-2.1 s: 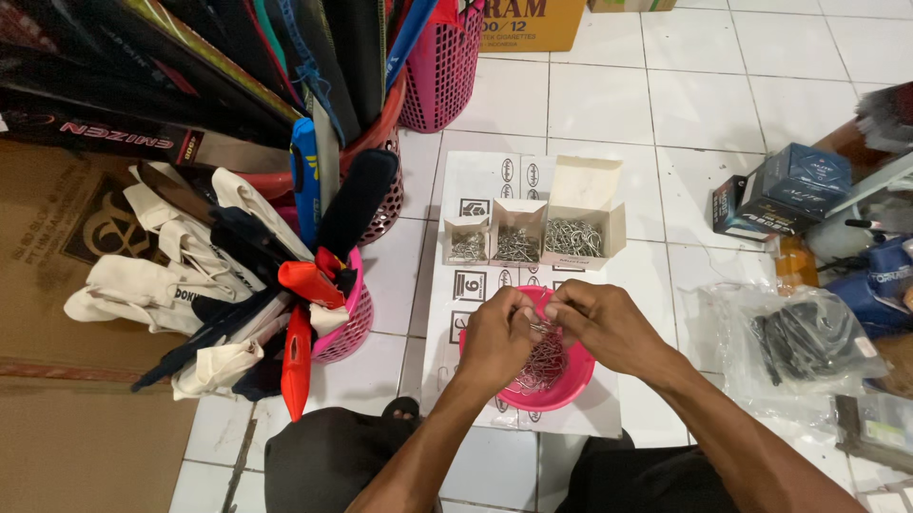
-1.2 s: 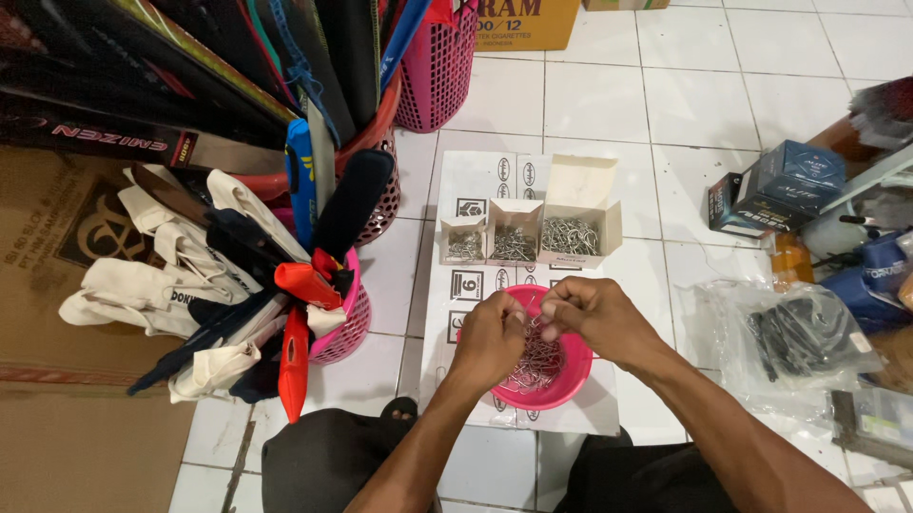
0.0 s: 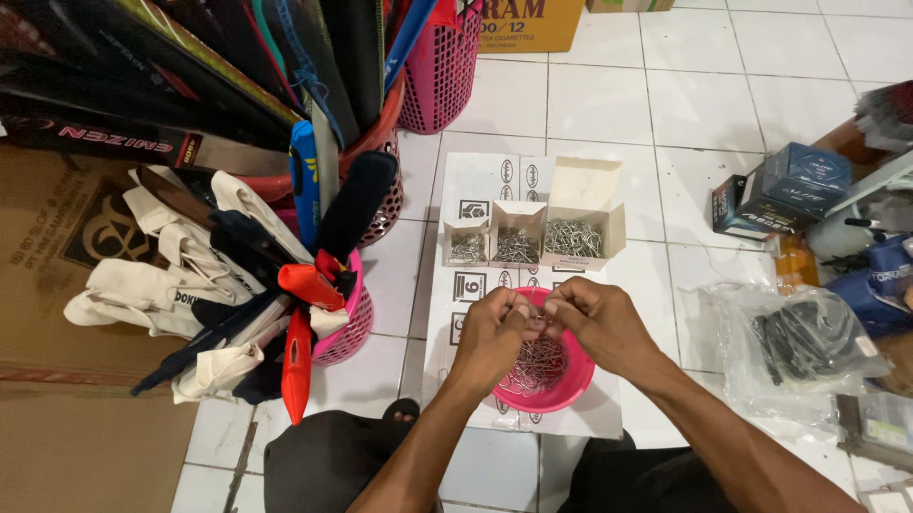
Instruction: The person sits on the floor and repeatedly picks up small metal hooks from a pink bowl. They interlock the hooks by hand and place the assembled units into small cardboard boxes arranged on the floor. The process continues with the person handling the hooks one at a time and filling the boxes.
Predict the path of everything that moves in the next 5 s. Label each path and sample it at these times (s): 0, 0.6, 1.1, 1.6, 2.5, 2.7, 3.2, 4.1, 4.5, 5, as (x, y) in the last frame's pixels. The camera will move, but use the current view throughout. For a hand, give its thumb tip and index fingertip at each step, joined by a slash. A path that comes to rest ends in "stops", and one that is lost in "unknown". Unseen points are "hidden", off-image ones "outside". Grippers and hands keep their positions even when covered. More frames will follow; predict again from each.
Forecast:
small metal hook: (526, 313) (522, 307) (529, 331) (529, 313) (511, 296) (439, 250) (415, 234) (449, 250) (506, 293) (532, 311)
small metal hook: (541, 315) (534, 311) (541, 303) (543, 311) (522, 307) (520, 279) hidden hidden hidden hidden
small metal hook: hidden hidden hidden hidden hidden hidden hidden hidden (542, 327) (542, 307)
left hand: (522, 310)/(534, 311) (520, 306)/(532, 307) (525, 326)/(535, 330) (525, 309)/(536, 313) (507, 293)/(518, 298) (442, 261)/(451, 260) (420, 255)/(428, 253) (446, 262)/(456, 262) (506, 299)/(517, 300) (529, 310)/(536, 312)
right hand: (548, 309)/(543, 310) (540, 317)/(530, 314) (553, 299)/(545, 292) (551, 312)/(545, 311) (525, 314)/(523, 316) (515, 283)/(520, 281) (485, 256)/(491, 261) (528, 358)/(524, 355) (548, 324)/(538, 328) (546, 298)/(543, 304)

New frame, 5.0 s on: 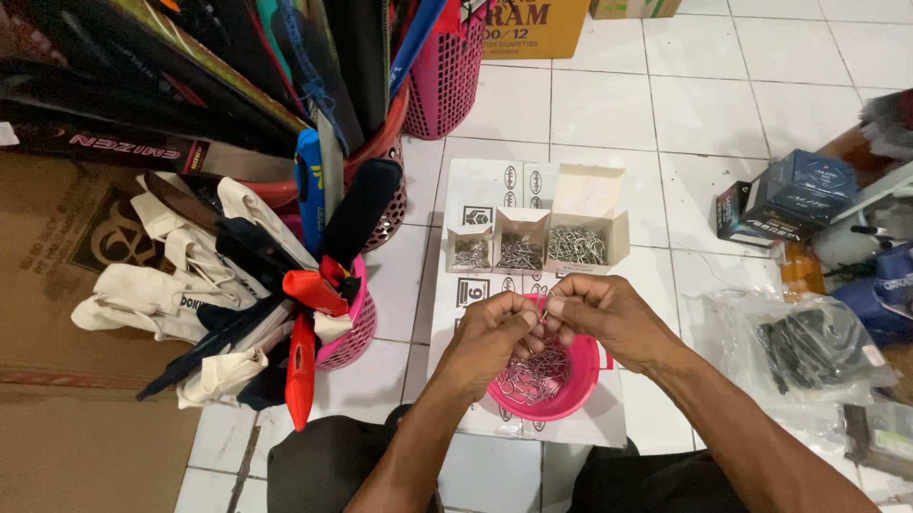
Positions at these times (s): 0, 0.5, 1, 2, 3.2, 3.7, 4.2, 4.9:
small metal hook: (535, 318) (527, 311) (525, 311) (491, 281) (471, 273) (482, 274) (513, 304) (532, 323)
small metal hook: (545, 313) (535, 311) (534, 310) (545, 287) hidden hidden hidden hidden
left hand: (533, 316)/(539, 319) (528, 318)/(536, 320) (522, 318)/(534, 319) (496, 290)/(502, 284) (469, 279)/(476, 277) (481, 283)/(488, 280) (515, 315)/(521, 311) (526, 322)/(531, 322)
right hand: (549, 304)/(547, 311) (538, 308)/(539, 313) (538, 310)/(537, 314) (543, 294)/(539, 295) (537, 366)/(527, 356) (535, 368)/(539, 368) (551, 326)/(548, 331) (575, 308)/(572, 308)

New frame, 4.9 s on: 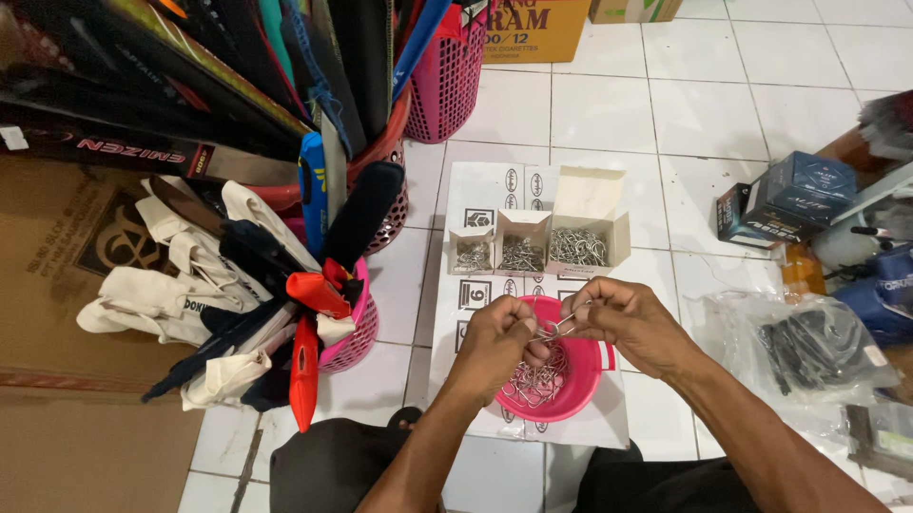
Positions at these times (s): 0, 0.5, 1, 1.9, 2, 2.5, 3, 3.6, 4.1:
small metal hook: (559, 326) (557, 331) (563, 325) (574, 313) (567, 329) (549, 321) (554, 315) (553, 321) (550, 324)
left hand: (528, 323)/(532, 323) (535, 330)/(540, 329) (542, 335)/(549, 332) (526, 328)/(535, 326) (527, 326)/(536, 326) (535, 316)/(540, 313) (538, 326)/(543, 327) (544, 337)/(547, 338) (542, 333)/(546, 334)
right hand: (576, 308)/(573, 309) (565, 322)/(566, 325) (561, 327)/(561, 328) (577, 329)/(572, 326) (572, 345)/(564, 333) (554, 323)/(542, 314) (570, 314)/(556, 311) (562, 324)/(558, 306) (555, 318)/(549, 297)

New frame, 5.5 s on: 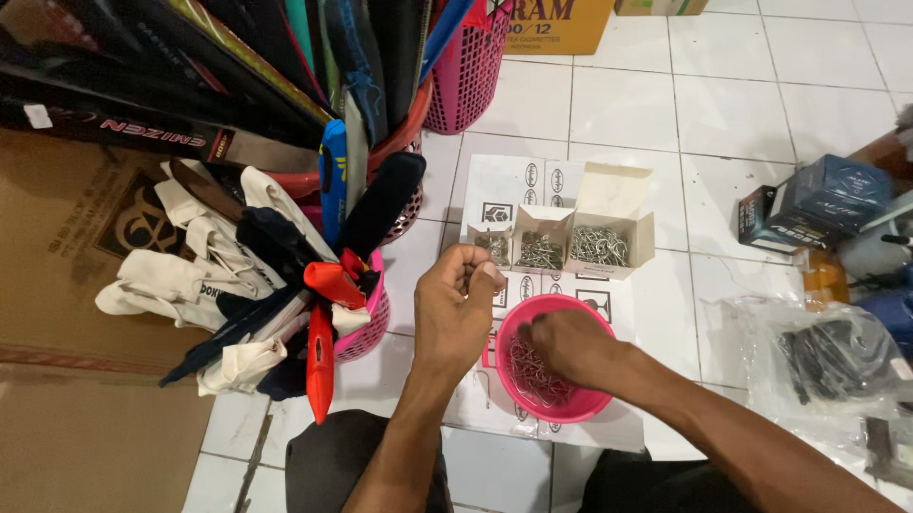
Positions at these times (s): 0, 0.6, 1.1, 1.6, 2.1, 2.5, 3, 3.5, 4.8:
small metal hook: (489, 262) (502, 271) (557, 327) (558, 327) (559, 345) (566, 328) (567, 326) (566, 324) (516, 268)
small metal hook: hidden (554, 354) (574, 350) (576, 346) (600, 325) (581, 325) (578, 327) (576, 327) hidden
left hand: (485, 269)/(495, 269) (497, 276)/(507, 279) (554, 330)/(561, 329) (555, 327)/(562, 327) (556, 349)/(561, 351) (561, 330)/(568, 327) (570, 325)/(575, 322) (569, 323)/(574, 319) (513, 272)/(520, 270)
right hand: (538, 342)/(542, 350) (566, 360)/(562, 363) (585, 348)/(583, 363) (581, 349)/(577, 358) (601, 340)/(595, 345) (585, 334)/(580, 328) (581, 336)/(576, 330) (580, 332)/(574, 319) (551, 365)/(542, 362)

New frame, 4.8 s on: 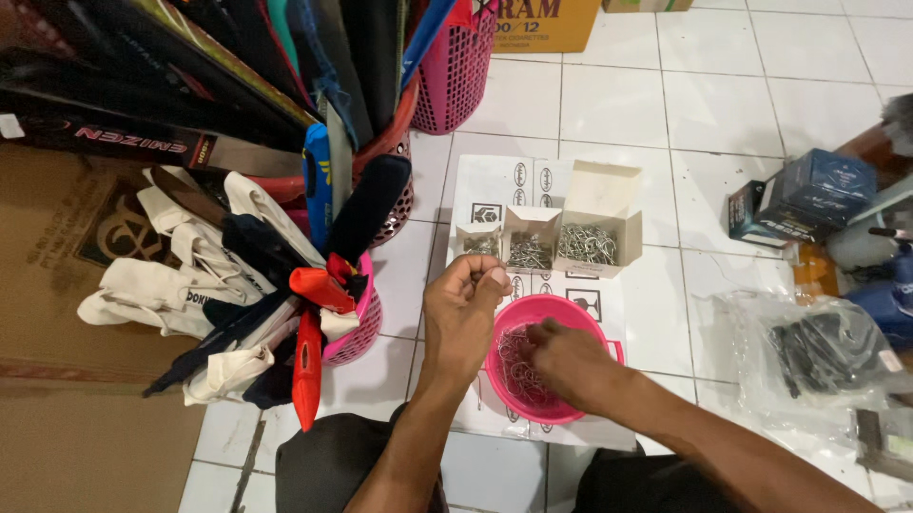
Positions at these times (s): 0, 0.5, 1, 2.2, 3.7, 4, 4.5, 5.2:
small metal hook: (501, 269) (503, 270) (507, 276) (538, 303) (529, 290) (531, 293) (515, 283) (513, 279)
small metal hook: hidden hidden (543, 338) (548, 314) (539, 295) (540, 299) (611, 244) hidden
left hand: (498, 273)/(505, 271) (500, 276)/(509, 272) (506, 282)/(516, 279) (538, 299)/(544, 298) (528, 292)/(536, 292) (530, 295)/(536, 293) (513, 287)/(523, 288) (510, 284)/(521, 281)
right hand: (541, 364)/(532, 361) (541, 366)/(552, 372) (564, 339)/(550, 336) (556, 334)/(553, 335) (543, 300)/(539, 305) (547, 302)/(544, 310) (617, 251)/(618, 257) (553, 321)/(546, 314)

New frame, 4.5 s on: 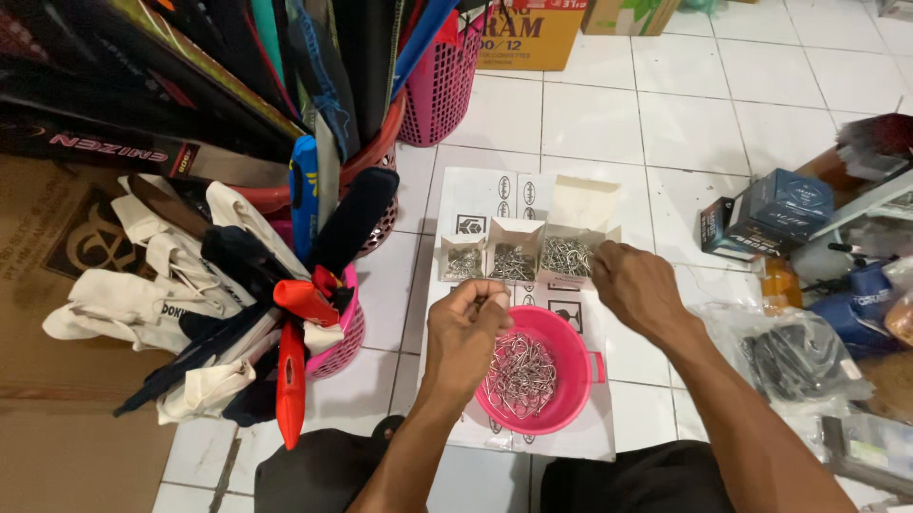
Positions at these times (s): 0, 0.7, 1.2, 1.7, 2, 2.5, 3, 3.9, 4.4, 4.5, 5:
small metal hook: (502, 295) (501, 291) (498, 291) (500, 294) (500, 294) (502, 297) (528, 342) (527, 350) (517, 335) (515, 331) (520, 340)
left hand: (500, 299)/(510, 300) (497, 296)/(508, 293) (494, 296)/(502, 291) (498, 297)/(508, 291) (497, 296)/(507, 291) (499, 301)/(509, 296) (525, 348)/(536, 344) (528, 355)/(537, 354) (516, 339)/(523, 336) (518, 334)/(525, 331) (521, 340)/(527, 340)
right hand: (599, 263)/(600, 269) (537, 332)/(531, 325) (513, 379)/(519, 385) (526, 359)/(538, 357) (546, 368)/(550, 373) (553, 349)/(548, 349) (564, 339)/(565, 349) (554, 352)/(545, 351) (547, 351)/(540, 353) (550, 346)/(539, 348) (546, 353)/(540, 355)

